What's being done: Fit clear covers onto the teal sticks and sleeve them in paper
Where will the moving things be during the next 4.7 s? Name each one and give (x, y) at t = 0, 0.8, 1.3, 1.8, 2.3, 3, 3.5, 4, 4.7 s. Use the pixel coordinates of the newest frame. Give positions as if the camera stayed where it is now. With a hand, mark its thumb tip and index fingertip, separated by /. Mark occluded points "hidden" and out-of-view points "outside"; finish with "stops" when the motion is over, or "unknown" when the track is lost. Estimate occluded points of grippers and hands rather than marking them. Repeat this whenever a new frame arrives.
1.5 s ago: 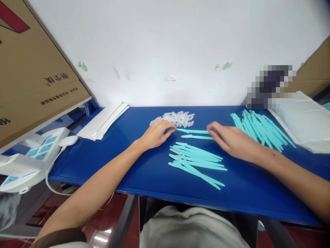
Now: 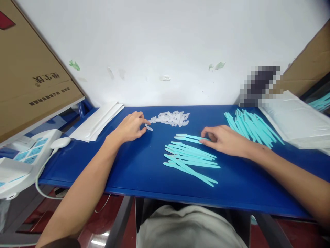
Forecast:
teal plastic stick: (188, 146) (190, 147) (193, 140) (191, 138) (191, 138) (191, 138) (190, 139) hidden hidden
teal plastic stick: hidden hidden hidden hidden hidden hidden (190, 151) (192, 146) (194, 141)
clear plastic cover: (149, 128) (168, 126) (170, 133) (174, 135) (176, 135) (176, 137) (175, 137) hidden hidden
clear plastic cover: hidden hidden hidden hidden hidden hidden (152, 122) (167, 127) (173, 129)
left hand: (146, 128)/(150, 126) (162, 130)/(170, 128) (168, 133)/(171, 133) (175, 137)/(172, 132) (176, 139)/(176, 133) (172, 133)/(173, 126) (148, 124)/(149, 123) (161, 130)/(166, 129) (171, 131)/(171, 131)
right hand: (200, 141)/(203, 140) (199, 150)/(203, 151) (204, 144)/(208, 147) (201, 142)/(209, 147) (200, 142)/(208, 147) (199, 143)/(204, 147) (196, 152)/(201, 154) (203, 148)/(204, 149) (202, 147)/(208, 151)

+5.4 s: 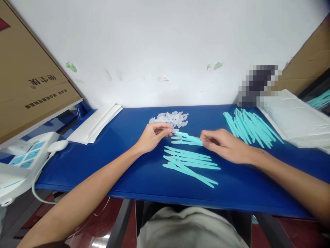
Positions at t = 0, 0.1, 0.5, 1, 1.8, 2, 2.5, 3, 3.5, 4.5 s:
teal plastic stick: hidden hidden hidden (189, 152) (189, 152) (192, 151) (193, 147) (191, 129) (190, 131) (190, 137)
clear plastic cover: hidden hidden hidden (158, 120) (158, 122) (157, 123) (170, 131) (170, 135) (170, 134) (175, 133)
left hand: (173, 131)/(173, 130) (173, 130)/(173, 129) (176, 133)/(177, 133) (157, 123)/(158, 122) (157, 126)/(159, 121) (157, 126)/(158, 125) (166, 131)/(167, 132) (168, 137)/(168, 138) (168, 135)/(167, 136) (163, 131)/(170, 131)
right hand: (203, 144)/(209, 148) (203, 143)/(210, 147) (202, 144)/(208, 148) (200, 141)/(204, 143) (204, 156)/(208, 158) (208, 160)/(212, 159) (209, 155)/(213, 157) (206, 133)/(203, 136) (208, 130)/(204, 131) (197, 151)/(201, 153)

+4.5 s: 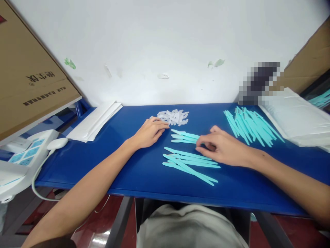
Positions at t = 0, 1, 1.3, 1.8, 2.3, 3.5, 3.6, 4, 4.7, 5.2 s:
teal plastic stick: (188, 154) (189, 130) (192, 127) (190, 134) (189, 141) (190, 145) stops
teal plastic stick: (193, 159) (193, 159) (193, 159) (193, 159) (193, 159) (192, 159) (192, 157) (192, 156) (191, 131) (191, 136)
clear plastic cover: hidden (168, 124) (170, 126) (174, 133) (174, 141) (177, 144) hidden hidden hidden hidden
clear plastic cover: hidden hidden hidden hidden hidden (156, 124) (160, 124) (168, 127) (174, 125) (175, 131)
left hand: (163, 129)/(170, 129) (163, 127)/(167, 126) (168, 129)/(169, 127) (174, 136)/(174, 129) (157, 123)/(160, 121) (154, 128)/(158, 128) (156, 129)/(161, 127) (168, 127)/(169, 120) (172, 125)/(169, 122) (162, 125)/(164, 121)
right hand: (197, 149)/(201, 152) (203, 134)/(201, 136) (205, 126)/(202, 130) (201, 132)/(197, 135) (199, 139)/(196, 141) (197, 161)/(198, 160) (199, 159)/(199, 159) (203, 155)/(204, 157) (205, 138)/(208, 140) (203, 140)/(205, 142)

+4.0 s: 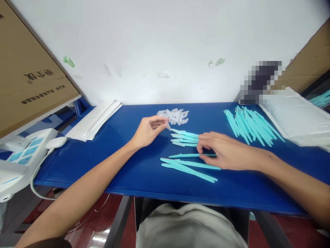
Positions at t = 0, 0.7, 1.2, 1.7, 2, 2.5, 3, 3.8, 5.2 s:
teal plastic stick: (191, 156) (191, 130) (191, 136) (192, 135) hidden hidden hidden hidden hidden
teal plastic stick: (193, 164) (193, 164) (193, 164) (192, 164) (191, 162) (193, 143) (197, 134) (192, 129) hidden
clear plastic cover: (168, 126) (174, 124) (175, 130) (175, 130) hidden hidden hidden hidden hidden
clear plastic cover: hidden hidden hidden (161, 122) (160, 123) (162, 124) (164, 125) (174, 128) hidden
left hand: (168, 126)/(169, 120) (171, 125)/(169, 121) (162, 124)/(164, 121) (156, 126)/(158, 127) (160, 126)/(158, 125) (159, 127)/(161, 123) (159, 128)/(165, 125) (171, 130)/(175, 124) (165, 132)/(168, 131)
right hand: (202, 155)/(204, 157) (205, 137)/(208, 139) (203, 139)/(205, 142) (198, 158)/(203, 163) (200, 165)/(200, 165) (203, 147)/(210, 151) (204, 141)/(207, 144) (203, 130)/(201, 134) (196, 176)/(202, 173)

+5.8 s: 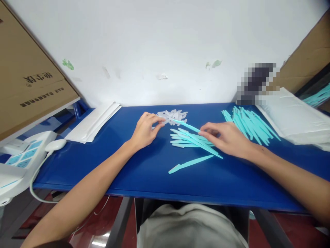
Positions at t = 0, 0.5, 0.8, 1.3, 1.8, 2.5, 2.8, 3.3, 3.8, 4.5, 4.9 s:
teal plastic stick: (187, 126) (187, 127) (193, 136) (195, 137) hidden hidden hidden hidden hidden hidden hidden
teal plastic stick: (192, 163) (192, 163) (192, 163) (192, 163) (189, 164) (193, 139) (191, 136) (190, 134) (193, 138) hidden hidden
clear plastic cover: (170, 121) (171, 123) (179, 131) hidden hidden hidden hidden hidden hidden hidden hidden
clear plastic cover: hidden hidden hidden (157, 129) (169, 131) (161, 130) (165, 122) (171, 124) (179, 133) hidden hidden
bundle of capped teal sticks: hidden hidden hidden hidden hidden hidden hidden hidden hidden (191, 140) (184, 137)
left hand: (164, 124)/(165, 123) (165, 124)/(168, 122) (173, 131)/(177, 130) (153, 131)/(152, 130) (164, 131)/(166, 131) (161, 131)/(163, 130) (168, 123)/(166, 112) (169, 123)/(166, 123) (179, 137)/(180, 133) (173, 135)/(175, 125) (169, 120)/(180, 117)
right hand: (201, 134)/(202, 137) (202, 131)/(201, 134) (199, 136)/(199, 139) (198, 141)/(203, 139) (193, 163)/(196, 164) (202, 144)/(203, 147) (199, 140)/(201, 143) (198, 138)/(199, 140) (197, 140)/(201, 142) (197, 147)/(196, 139) (190, 141)/(186, 139)

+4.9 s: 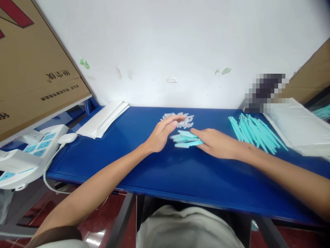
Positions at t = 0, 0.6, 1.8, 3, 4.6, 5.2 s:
bundle of capped teal sticks: (190, 140) (207, 147) (218, 124) (190, 144) hidden hidden
white paper sleeve: (103, 119) (103, 119) (105, 118) (123, 153) outside (321, 122)
left hand: (179, 122)/(189, 120) (281, 121)/(237, 134) (115, 114)/(102, 110) (141, 146)/(140, 134) (178, 116)/(178, 120) (147, 113)/(147, 116)
right hand: (196, 144)/(192, 141) (190, 138)/(197, 144) (195, 126)/(207, 135) (199, 144)/(198, 141) outside outside

